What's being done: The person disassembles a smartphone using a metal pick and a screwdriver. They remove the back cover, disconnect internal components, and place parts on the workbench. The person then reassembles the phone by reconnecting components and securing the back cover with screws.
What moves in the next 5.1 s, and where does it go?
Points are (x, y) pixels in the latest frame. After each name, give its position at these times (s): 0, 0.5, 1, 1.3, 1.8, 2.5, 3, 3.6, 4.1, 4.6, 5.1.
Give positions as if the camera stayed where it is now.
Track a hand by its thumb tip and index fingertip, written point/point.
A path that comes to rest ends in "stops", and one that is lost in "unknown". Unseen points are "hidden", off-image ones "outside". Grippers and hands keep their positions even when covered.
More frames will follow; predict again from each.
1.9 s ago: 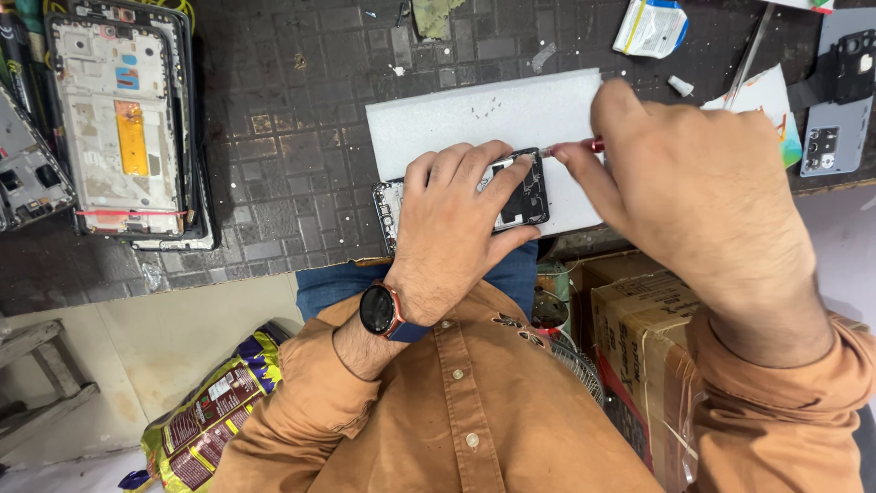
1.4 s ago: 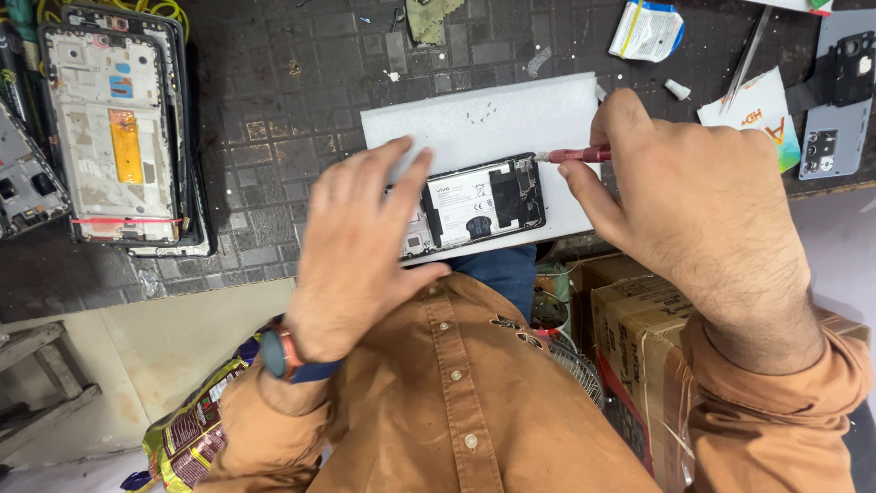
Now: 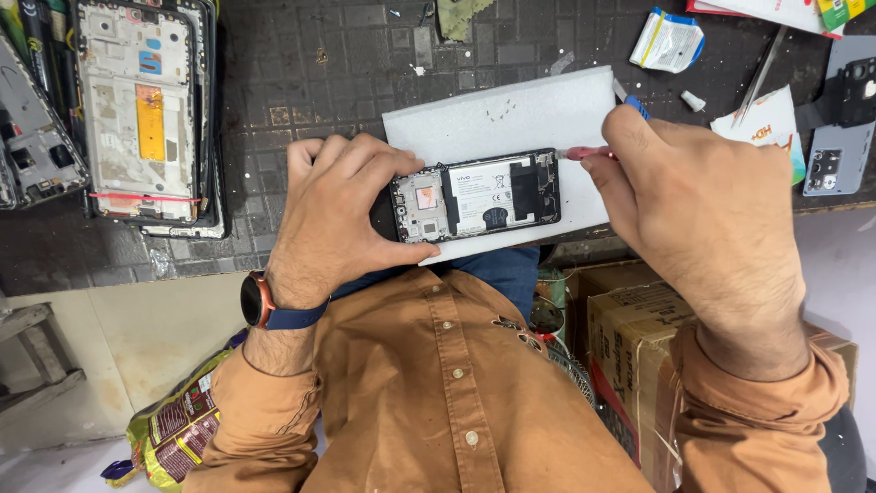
red precision screwdriver: (591, 152) (599, 145) (628, 170) (623, 169) (649, 173) (641, 239) (639, 246) (645, 262) (629, 183) (616, 195) (588, 204)
left hand: (432, 256)/(413, 170) (441, 246)/(412, 160) (487, 114)/(489, 99) (494, 113)/(486, 101) (471, 125)/(457, 120) (512, 205)/(521, 234) (514, 204)/(525, 232) (506, 203)/(530, 222) (500, 204)/(495, 192) stops
right hand: (583, 154)/(631, 154) (567, 145)/(611, 110) (577, 159)/(647, 144) (577, 158)/(645, 145) (595, 158)/(714, 145) (570, 219)/(741, 218) (561, 223)/(718, 232) (573, 232)/(743, 259) (577, 173)/(696, 161) (567, 187)/(671, 166) (544, 195)/(617, 183)

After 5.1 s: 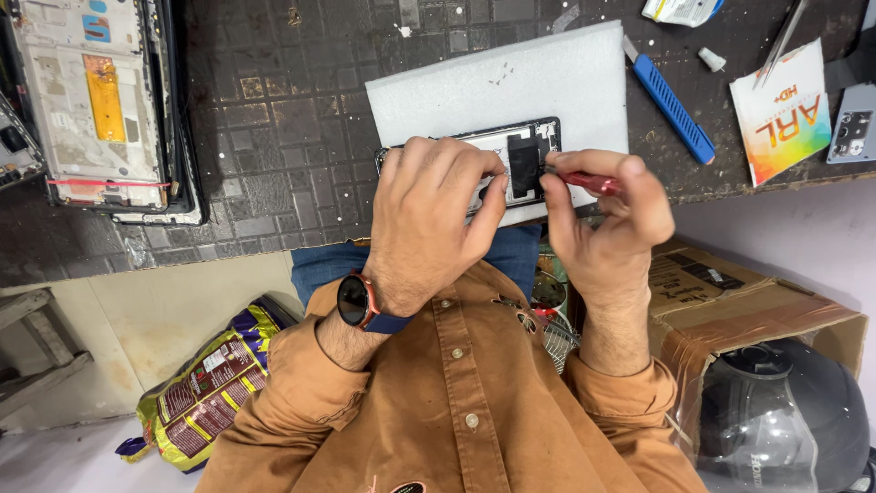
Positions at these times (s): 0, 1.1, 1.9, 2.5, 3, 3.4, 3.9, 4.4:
red precision screwdriver: (595, 182) (604, 167) (596, 172) (596, 171) (585, 167) (586, 169) (590, 163) (602, 169)
left hand: (500, 180)/(492, 170) (515, 210)/(490, 159) (449, 220)/(430, 119) (459, 222)/(442, 121) (454, 218)/(438, 116) (452, 220)/(437, 118) (454, 217)/(436, 113) (496, 82)/(495, 55)
right hand: (547, 172)/(629, 158) (585, 181)/(637, 154) (585, 184)/(635, 164) (589, 182)/(643, 183) (586, 181)/(644, 181) (585, 177)/(640, 175) (583, 171)/(638, 178) (586, 176)/(645, 183)

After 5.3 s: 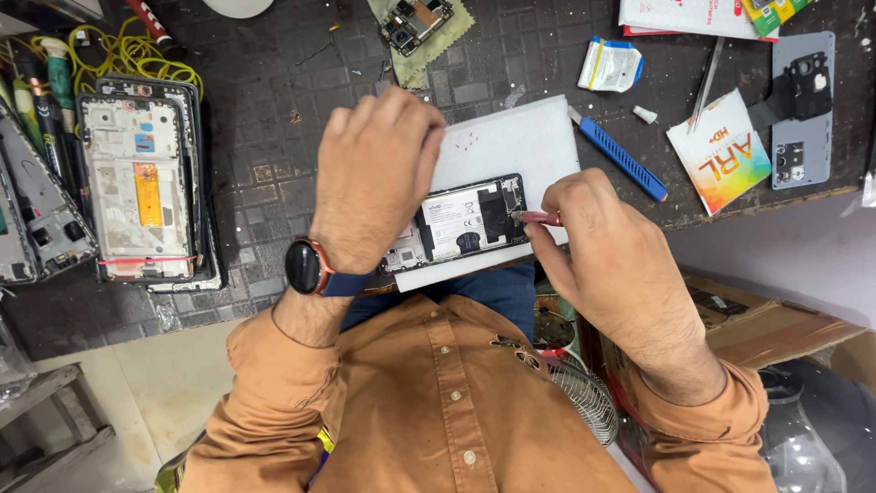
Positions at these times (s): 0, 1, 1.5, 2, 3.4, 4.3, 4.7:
red precision screwdriver: (542, 218) (553, 213) (606, 216) (600, 270) (587, 296) (596, 234) (586, 236)
left hand: (440, 132)/(432, 126) (405, 144)/(419, 156) (453, 231)/(482, 250) (468, 241)/(493, 258) (480, 244)/(491, 257) (464, 247)/(457, 227) (465, 248)/(458, 228)
right hand: (534, 230)/(559, 201) (523, 216)/(558, 187) (549, 218)/(641, 186) (532, 256)/(687, 254) (524, 273)/(668, 302) (553, 228)/(651, 218) (543, 231)/(629, 216)

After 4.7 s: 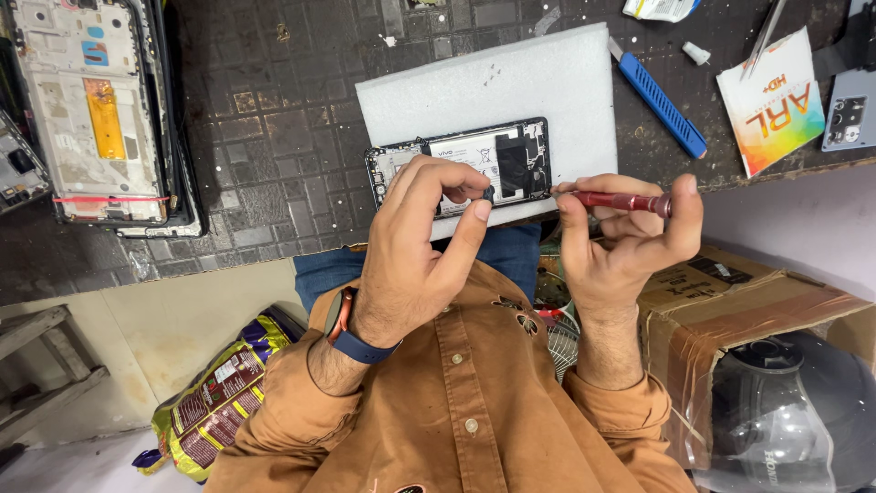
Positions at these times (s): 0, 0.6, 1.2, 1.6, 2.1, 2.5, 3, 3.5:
red precision screwdriver: (619, 201) (575, 205) (619, 215) (607, 212) (605, 217) (598, 222) (602, 215) (608, 205)
left hand: (483, 205)/(477, 182) (491, 214)/(487, 199) (564, 270)/(553, 248) (547, 286)/(541, 262) (545, 289)/(537, 268) (512, 294)/(511, 292) (484, 259)/(491, 243) (490, 251)/(494, 243)
right hand: (566, 193)/(678, 181) (565, 203)/(596, 192) (600, 212)/(644, 216) (608, 218)/(636, 196) (605, 222)/(631, 203) (591, 230)/(623, 202) (602, 217)/(643, 221) (600, 207)/(661, 219)

